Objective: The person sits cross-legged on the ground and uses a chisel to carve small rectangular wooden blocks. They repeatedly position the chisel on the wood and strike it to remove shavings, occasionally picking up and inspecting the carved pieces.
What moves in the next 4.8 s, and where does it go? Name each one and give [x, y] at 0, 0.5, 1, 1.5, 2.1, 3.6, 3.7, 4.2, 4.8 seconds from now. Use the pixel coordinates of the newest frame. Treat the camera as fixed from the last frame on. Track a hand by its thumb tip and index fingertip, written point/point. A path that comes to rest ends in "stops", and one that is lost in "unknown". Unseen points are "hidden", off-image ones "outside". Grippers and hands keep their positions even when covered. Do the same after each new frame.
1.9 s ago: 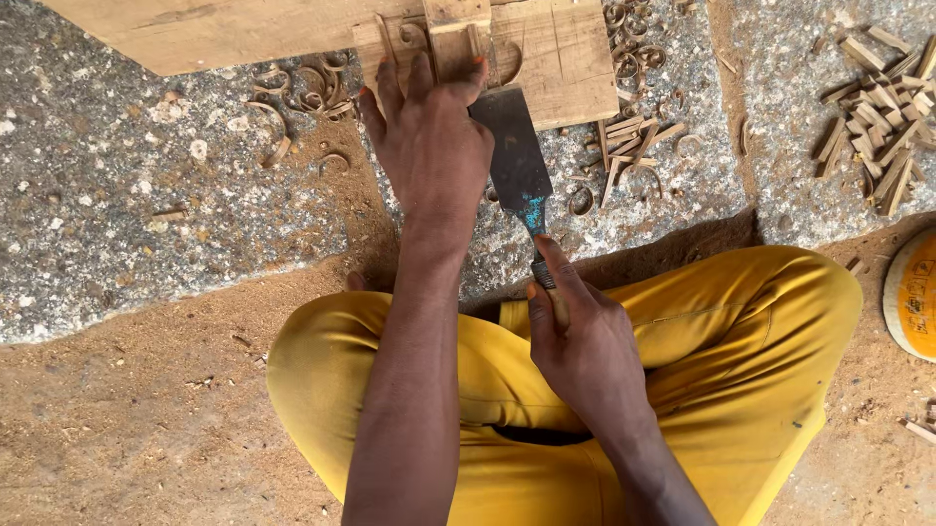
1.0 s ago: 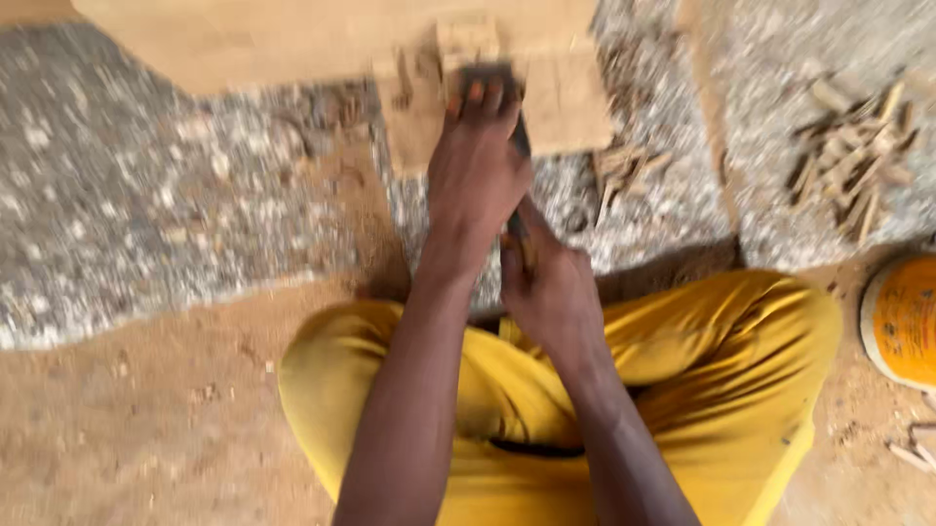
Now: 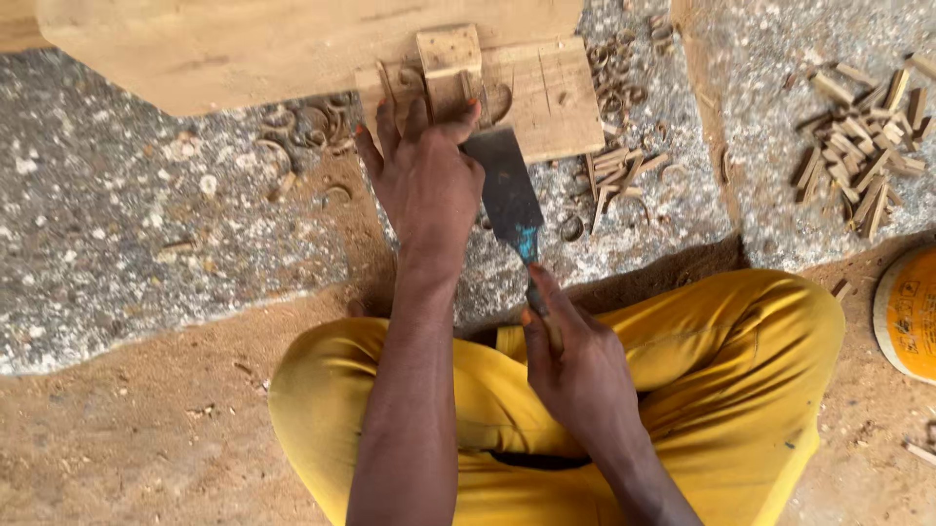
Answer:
wide chisel with blue paint mark: [524, 237] [507, 227] [487, 195] [535, 234] [525, 230] [571, 185] [574, 202] [536, 230] [509, 193]
left hand: [458, 161]/[471, 118] [495, 182]/[489, 147] [484, 161]/[482, 119] [466, 137]/[467, 95] [452, 159]/[468, 105] [435, 129]/[448, 88] [431, 129]/[436, 74] [438, 127]/[414, 76] [372, 107]/[380, 94]
right hand: [525, 316]/[536, 262] [513, 299]/[521, 242] [494, 259]/[492, 202] [537, 317]/[547, 264] [528, 313]/[539, 258] [559, 272]/[566, 218] [572, 284]/[580, 233] [538, 312]/[548, 263] [507, 269]/[515, 214]

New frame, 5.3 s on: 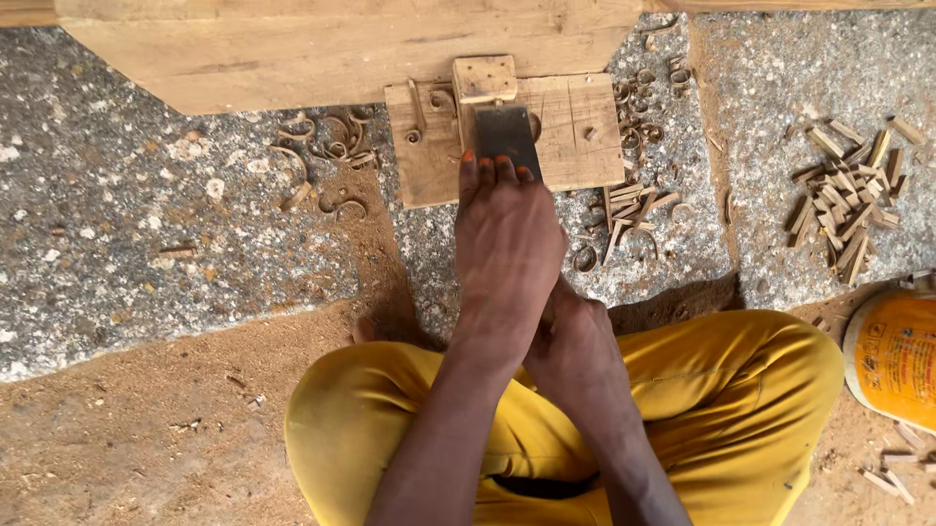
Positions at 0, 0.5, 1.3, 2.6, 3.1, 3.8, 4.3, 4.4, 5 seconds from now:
wide chisel with blue paint mark: [526, 212] [574, 225] [588, 267] [561, 273] [558, 273] [543, 249] [515, 201] [517, 213] [623, 232]
left hand: [527, 195]/[518, 174] [484, 169]/[485, 131] [500, 174]/[513, 132] [491, 185]/[511, 142] [492, 186]/[508, 144] [533, 210]/[530, 198] [510, 174]/[501, 142] [515, 175]/[509, 153] [502, 204]/[477, 108]
right hand: [523, 312]/[529, 288] [569, 304]/[577, 256] [582, 341]/[596, 298] [564, 359]/[577, 303] [562, 357]/[574, 302] [548, 339]/[565, 278] [516, 279]/[523, 235] [514, 269]/[514, 242] [597, 319]/[622, 258]

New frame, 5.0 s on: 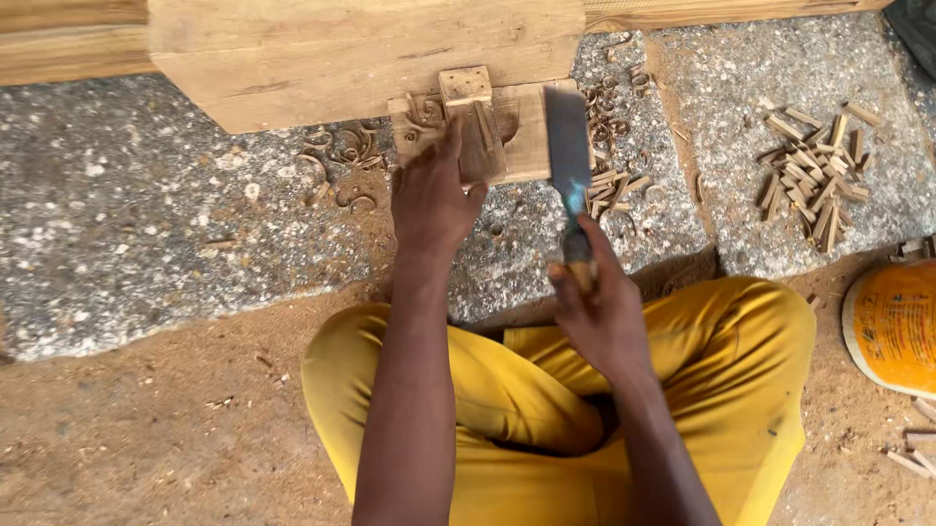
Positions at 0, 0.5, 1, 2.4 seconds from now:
wide chisel with blue paint mark: [573, 194] [537, 221] [508, 195] [563, 236]
left hand: [480, 191]/[452, 112] [477, 190]/[475, 108] [463, 195]/[481, 141] [484, 167]/[501, 128]
right hand: [559, 270]/[577, 218] [544, 287]/[553, 243] [517, 257]/[522, 213] [563, 296]/[573, 266]

